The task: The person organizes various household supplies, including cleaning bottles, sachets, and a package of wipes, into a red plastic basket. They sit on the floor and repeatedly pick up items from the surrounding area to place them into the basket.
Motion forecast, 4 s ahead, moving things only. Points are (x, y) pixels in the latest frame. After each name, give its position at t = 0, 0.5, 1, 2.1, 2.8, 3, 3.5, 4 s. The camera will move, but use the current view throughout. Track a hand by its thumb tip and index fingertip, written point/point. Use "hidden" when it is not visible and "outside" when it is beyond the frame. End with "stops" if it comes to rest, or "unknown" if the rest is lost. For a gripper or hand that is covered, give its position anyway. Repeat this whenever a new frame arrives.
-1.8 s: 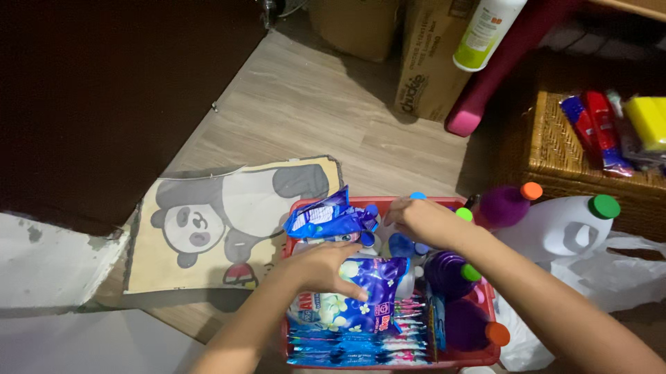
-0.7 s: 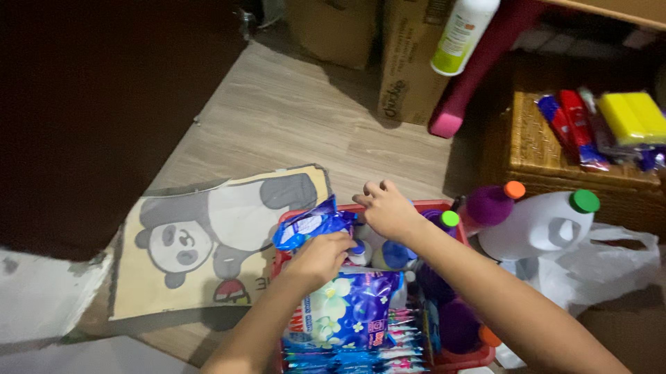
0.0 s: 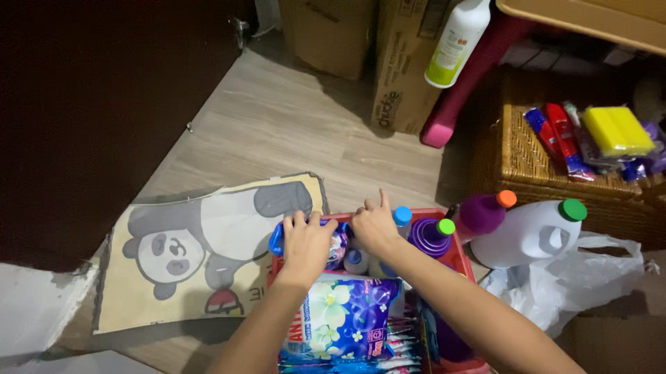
small white bottle with dark blue cap: hidden (378, 165) (383, 203) hidden hidden hidden hidden hidden
tall translucent white bottle: hidden hidden hidden (378, 174) (375, 175) (369, 180) (374, 186) (356, 216)
left hand: (328, 236)/(330, 224) (345, 238)/(327, 227) (362, 242)/(347, 223) (357, 261)/(357, 256) (365, 278)/(362, 272) (353, 252)/(349, 242) (329, 228)/(323, 223) (322, 227)/(314, 218)
right hand: (360, 225)/(360, 220) (398, 169)/(402, 152) (381, 191)/(379, 184) (378, 179)/(439, 100) (363, 177)/(403, 126) (357, 185)/(399, 137) (365, 190)/(403, 145) (348, 237)/(362, 199)

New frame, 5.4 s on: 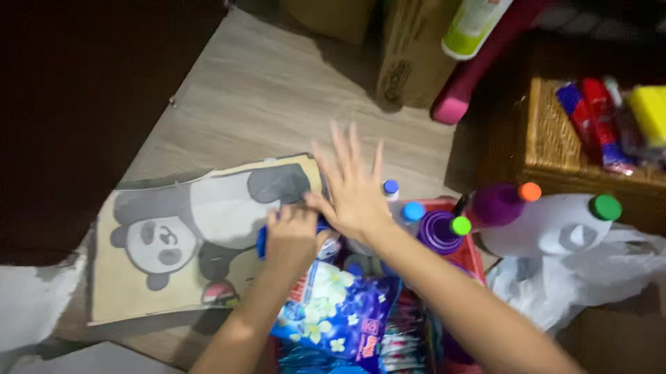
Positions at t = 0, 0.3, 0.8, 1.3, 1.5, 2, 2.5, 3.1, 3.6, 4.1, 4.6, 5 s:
blue floral detergent bag: (335, 312) (335, 312) (335, 312) (333, 322) (316, 329) (321, 274) (329, 315) (323, 293) (320, 313) (321, 310) (315, 307) (317, 304)
blue refill pouch: (291, 239) (289, 253) (298, 264) (302, 250) stops
small white bottle with dark blue cap: (390, 194) (390, 194) (390, 194) (390, 194) (390, 194) (390, 194) (390, 194) (390, 194) (423, 190) (464, 185) (409, 315) (413, 318)
tall translucent white bottle: (357, 237) (365, 248) (361, 271) (371, 245) stops
left hand: (336, 243)/(315, 218) (333, 245)/(324, 230) (338, 264)/(325, 225) (320, 362)/(322, 276) (295, 356)/(301, 287) (305, 315)/(304, 262) (334, 336)/(324, 264) (367, 321)/(364, 267) (377, 311)/(370, 261) (360, 299)/(361, 267) (369, 314)/(373, 301) (397, 313)/(394, 298)
right hand: (308, 200)/(321, 148) (330, 190)/(343, 146) (329, 223)/(333, 180) (364, 359)/(354, 283) (357, 346)/(335, 282) (363, 304)/(348, 259) (361, 320)/(343, 281) (390, 270)/(391, 244) (391, 222)/(387, 210) (518, 185)/(517, 161) (428, 297)/(418, 270) (424, 291)/(410, 248)

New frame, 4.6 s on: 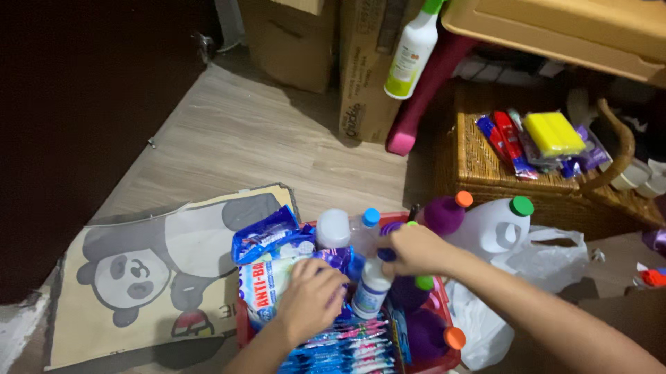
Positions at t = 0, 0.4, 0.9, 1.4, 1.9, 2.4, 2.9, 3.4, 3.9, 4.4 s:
blue floral detergent bag: (289, 289) (291, 285) (311, 279) stops
small white bottle with dark blue cap: (371, 288) (373, 282) (381, 281) (388, 279) stops
left hand: (337, 291)/(341, 280) (361, 286)/(358, 275) (407, 259)/(370, 201) (269, 212)/(256, 200) (328, 262)/(316, 226) (327, 334)/(334, 299) outside/(335, 361) outside outside/(322, 371) outside
right hand: (388, 273)/(379, 253) (380, 261)/(369, 232) (383, 239)/(347, 208) (424, 200)/(436, 165) (347, 268)/(343, 225) (390, 266)/(389, 240) outside/(427, 360) outside/(427, 369) outside unknown

